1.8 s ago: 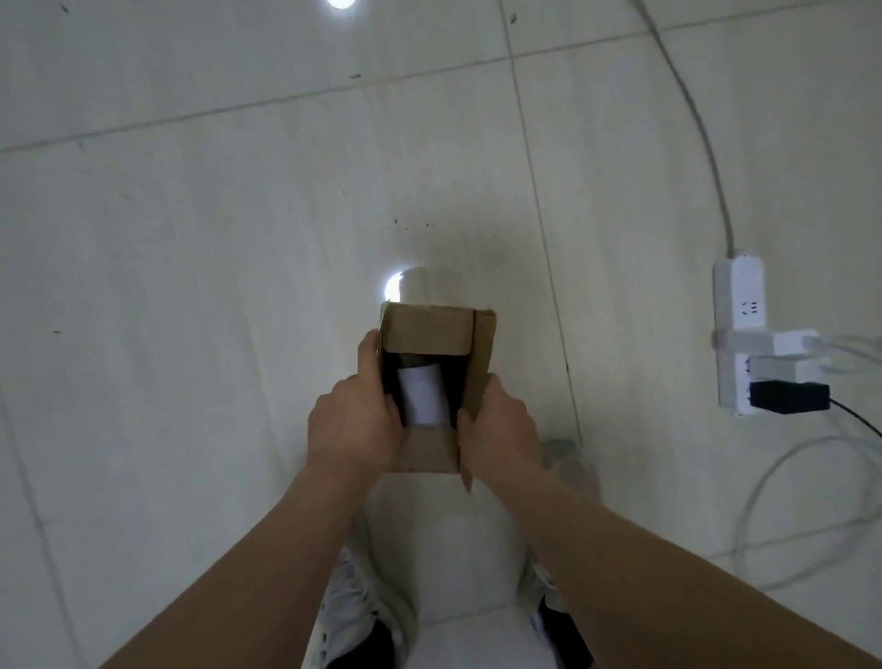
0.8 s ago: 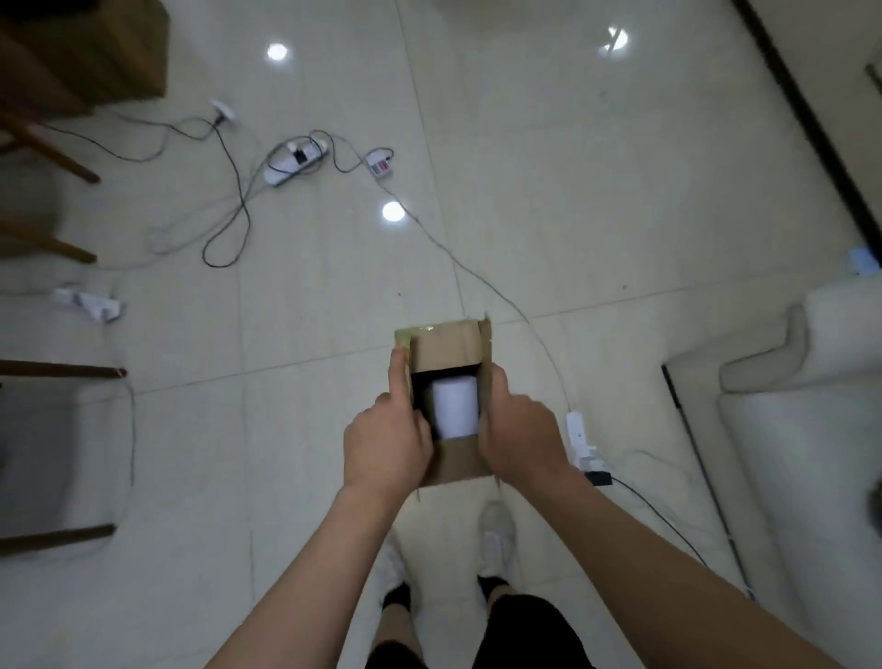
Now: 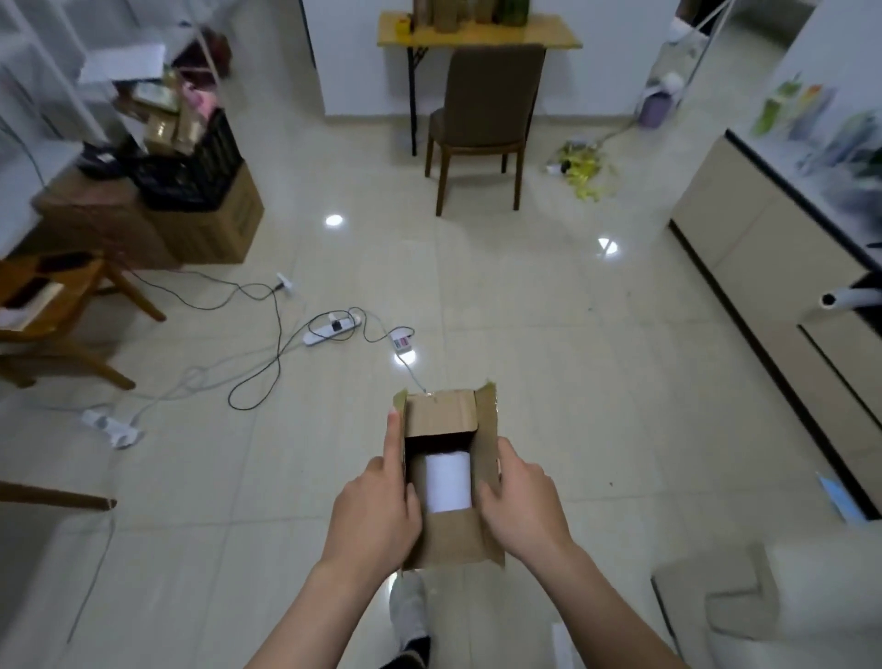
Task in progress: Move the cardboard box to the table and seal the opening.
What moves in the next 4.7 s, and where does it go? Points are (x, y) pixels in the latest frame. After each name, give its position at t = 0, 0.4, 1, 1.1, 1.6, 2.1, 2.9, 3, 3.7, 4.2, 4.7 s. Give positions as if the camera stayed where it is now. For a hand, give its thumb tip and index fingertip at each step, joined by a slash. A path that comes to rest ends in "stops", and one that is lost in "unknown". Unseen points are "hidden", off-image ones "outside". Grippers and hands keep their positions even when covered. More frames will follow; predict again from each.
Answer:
small brown cardboard box: (449, 477) (446, 341) (466, 207) (462, 196) (432, 136) (426, 84) (393, 27) (386, 23) outside outside outside
left hand: (403, 475)/(377, 402) (405, 339)/(395, 274) (437, 208)/(430, 156) (435, 197)/(425, 148) (413, 138)/(401, 96) (411, 89)/(400, 52) (381, 32)/outside (373, 28)/outside outside outside outside
right hand: (487, 479)/(482, 457) (481, 340)/(485, 306) (495, 214)/(495, 180) (487, 204)/(490, 170) (451, 142)/(457, 119) (443, 89)/(444, 68) (406, 34)/(403, 14) (399, 28)/(396, 12) outside outside outside

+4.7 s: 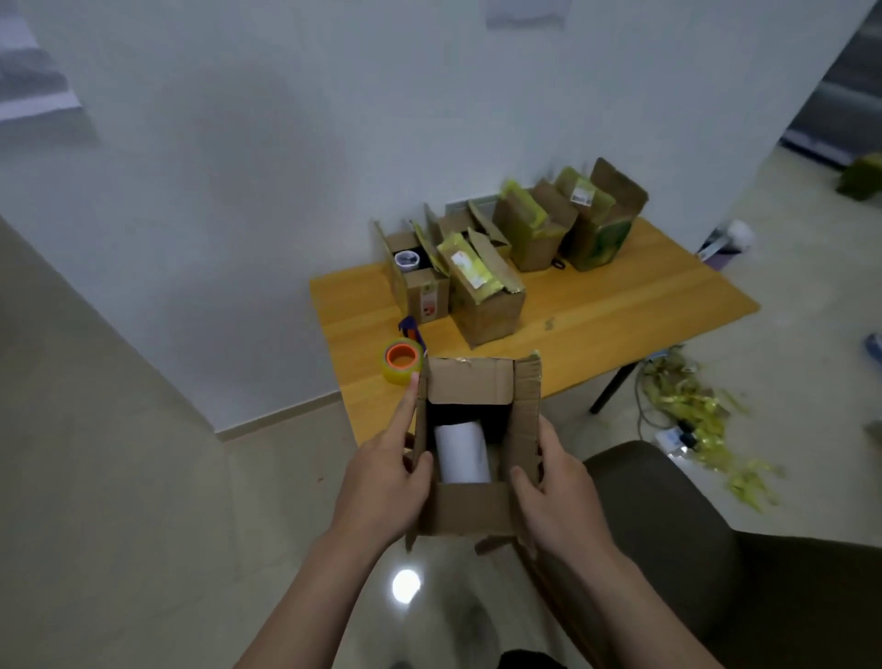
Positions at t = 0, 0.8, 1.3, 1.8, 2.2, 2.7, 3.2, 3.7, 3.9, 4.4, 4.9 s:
small brown cardboard box: (473, 448) (511, 281) (572, 251) (583, 259) (574, 278) (572, 288) (590, 318) (587, 318) (584, 317) stops
left hand: (431, 447)/(414, 371) (482, 273)/(474, 220) (543, 244)/(540, 209) (572, 260)/(557, 234) (559, 280)/(548, 254) (550, 284)/(547, 274) (586, 297)/(567, 281) (586, 297)/(567, 273) (578, 296)/(559, 275) (579, 297)/(561, 284) (575, 304)/(560, 285)
right hand: (513, 465)/(518, 406) (531, 296)/(536, 268) (581, 260)/(599, 234) (590, 261)/(592, 241) (582, 280)/(574, 261) (581, 280)/(580, 280) (602, 289)/(597, 265) (587, 287)/(587, 266) (581, 288)/(581, 268) (581, 289)/(574, 273) (578, 295)/(573, 277)

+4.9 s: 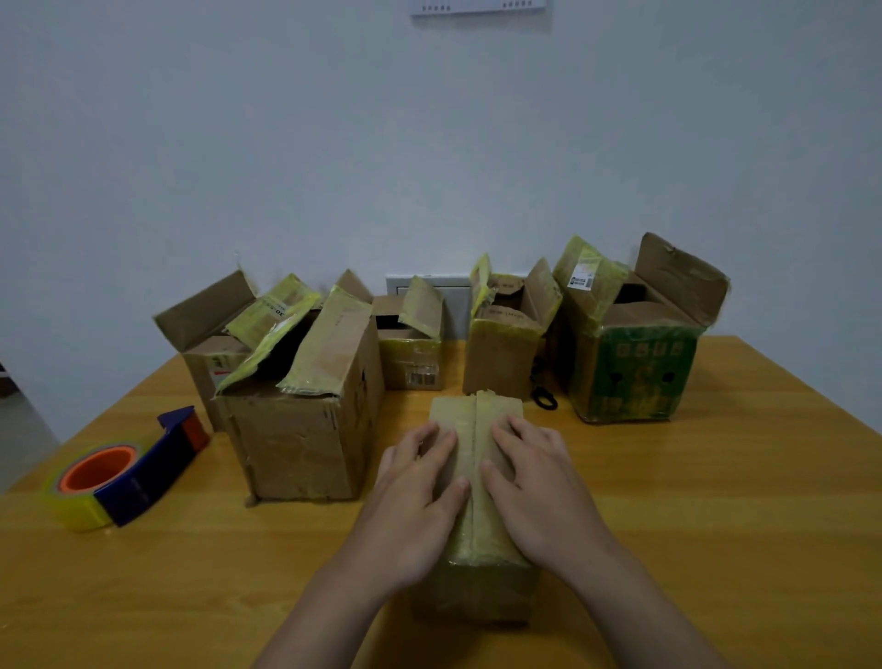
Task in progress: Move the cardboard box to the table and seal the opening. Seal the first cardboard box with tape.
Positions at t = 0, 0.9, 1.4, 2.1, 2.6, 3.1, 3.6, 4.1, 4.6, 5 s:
small brown cardboard box: (475, 508) (455, 517) (447, 506) (458, 490) (449, 487) (458, 487) (456, 491) (454, 519) (473, 496) (522, 513)
blue and orange tape dispenser: (124, 473) (124, 473) (124, 473) (124, 473) (124, 473) (148, 453) (145, 445) (395, 393) (557, 413) (559, 401)
left hand: (464, 468)/(450, 415) (471, 475)/(460, 421) (442, 515)/(480, 424) (465, 509)/(437, 410) (401, 505)/(408, 450) (168, 468)/(132, 427) (148, 452)/(114, 429) (375, 438)/(349, 373) (461, 427)/(458, 399) (508, 465)/(510, 418)
right hand: (483, 448)/(498, 407) (487, 444)/(490, 451) (466, 459)/(463, 414) (445, 485)/(467, 412) (442, 481)/(460, 408) (333, 503)/(325, 449) (351, 501)/(342, 489) (382, 430)/(367, 400) (600, 414)/(548, 402) (585, 377)/(548, 392)

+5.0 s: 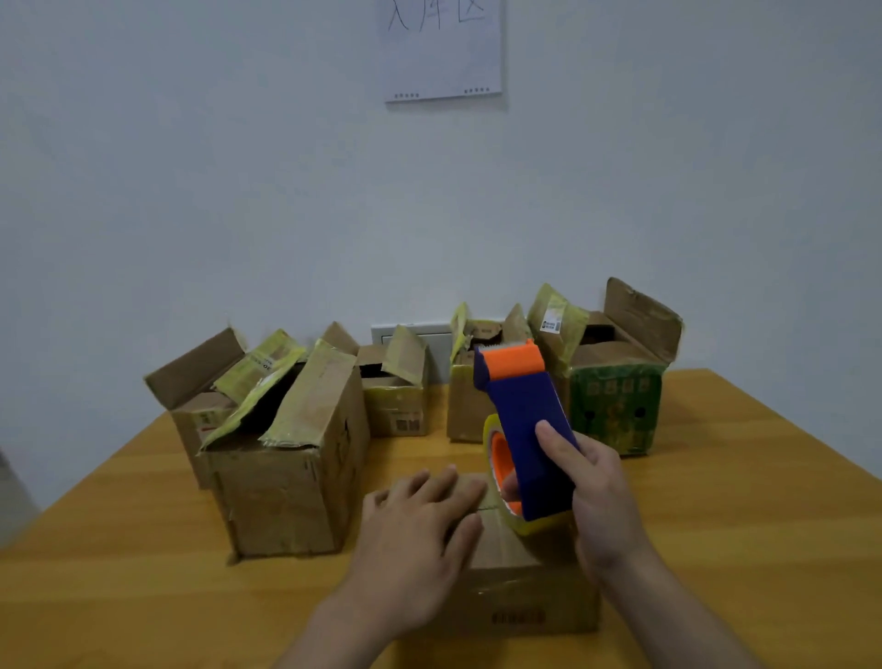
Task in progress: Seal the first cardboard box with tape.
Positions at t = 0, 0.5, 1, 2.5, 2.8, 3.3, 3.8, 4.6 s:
blue and orange tape dispenser: (524, 441) (516, 456) (510, 464) (499, 474) (503, 481) (537, 480) (530, 481) (527, 483)
left hand: (482, 507)/(485, 461) (432, 446)/(434, 429) (454, 367)/(452, 396) (415, 458)/(398, 437) (406, 476)/(386, 457) (380, 500)/(362, 487) (380, 508)/(359, 498) (485, 554)/(450, 450)
right hand: (539, 419)/(511, 434) (535, 466)/(508, 447) (531, 481)/(503, 467) (524, 428)/(521, 454) (519, 425)/(515, 451) (534, 419)/(534, 441) (506, 423)/(522, 445) (506, 422)/(520, 450)

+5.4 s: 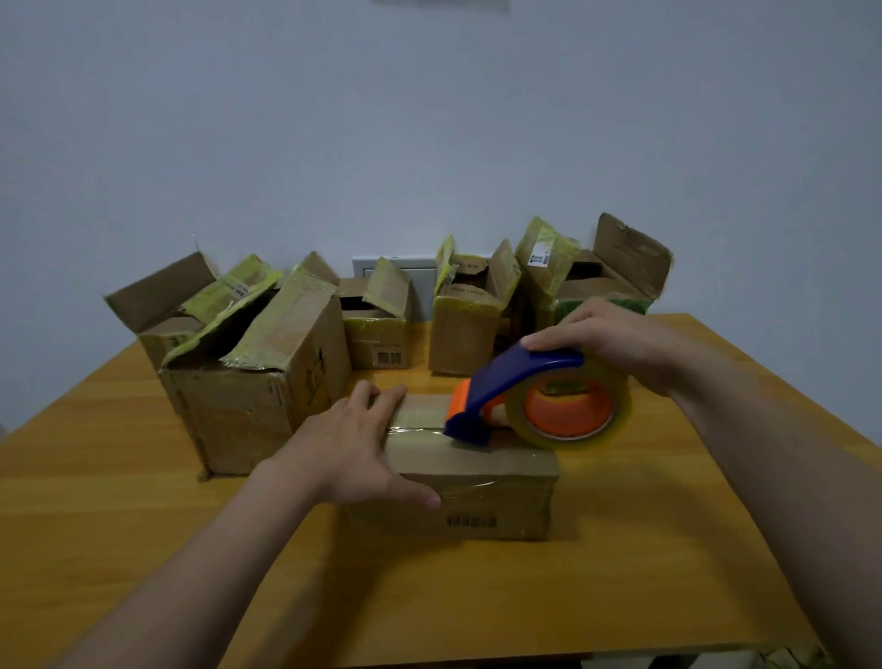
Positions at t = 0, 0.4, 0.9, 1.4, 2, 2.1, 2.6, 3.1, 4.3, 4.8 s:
small brown cardboard box: (452, 472) (461, 470) (444, 460) stops
blue and orange tape dispenser: (543, 395) (575, 410) (608, 403) (605, 406) (655, 418) (649, 415) (634, 408) (605, 374) (505, 352) (506, 353)
left hand: (439, 501)/(408, 381) (495, 503)/(456, 374) (500, 486)/(467, 373) (558, 488)/(517, 375) (555, 489)/(516, 374) (553, 487)/(520, 374) (556, 486)/(522, 375) (560, 483)/(557, 436) (383, 397)/(376, 391) (378, 394)/(362, 377)
right hand: (516, 339)/(550, 373) (556, 351)/(575, 387) (591, 349)/(601, 381) (594, 352)/(603, 383) (643, 366)/(657, 397) (627, 363)/(651, 395) (567, 389)/(611, 389) (570, 333)/(621, 366) (539, 327)/(516, 337) (538, 330)/(513, 344)

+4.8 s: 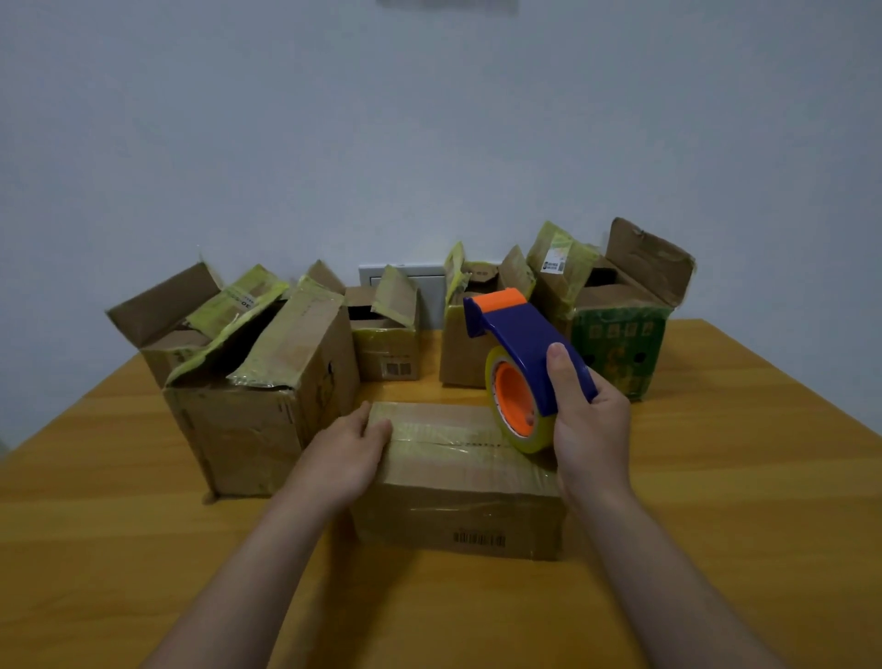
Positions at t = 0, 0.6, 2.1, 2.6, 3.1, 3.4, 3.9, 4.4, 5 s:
small brown cardboard box: (459, 477) (460, 472) (500, 464) (495, 465) (490, 467) (490, 468) (455, 488) (456, 492) (451, 466)
blue and orange tape dispenser: (528, 368) (558, 360) (581, 371) (581, 374) (575, 374) (572, 372) (590, 383) (585, 390) (604, 397)
left hand: (390, 411)/(373, 392) (482, 467)/(471, 412) (552, 510)/(552, 479) (559, 531)/(552, 495) (546, 526)/(532, 498) (579, 517)/(538, 446) (502, 548)/(495, 466) (474, 524)/(486, 453) (535, 511)/(515, 403)
right hand: (563, 344)/(535, 357) (601, 343)/(563, 350) (621, 352)/(588, 353) (624, 360)/(597, 356) (622, 360)/(593, 356) (625, 352)/(587, 356) (651, 357)/(599, 367) (645, 355)/(600, 375) (657, 360)/(618, 381)

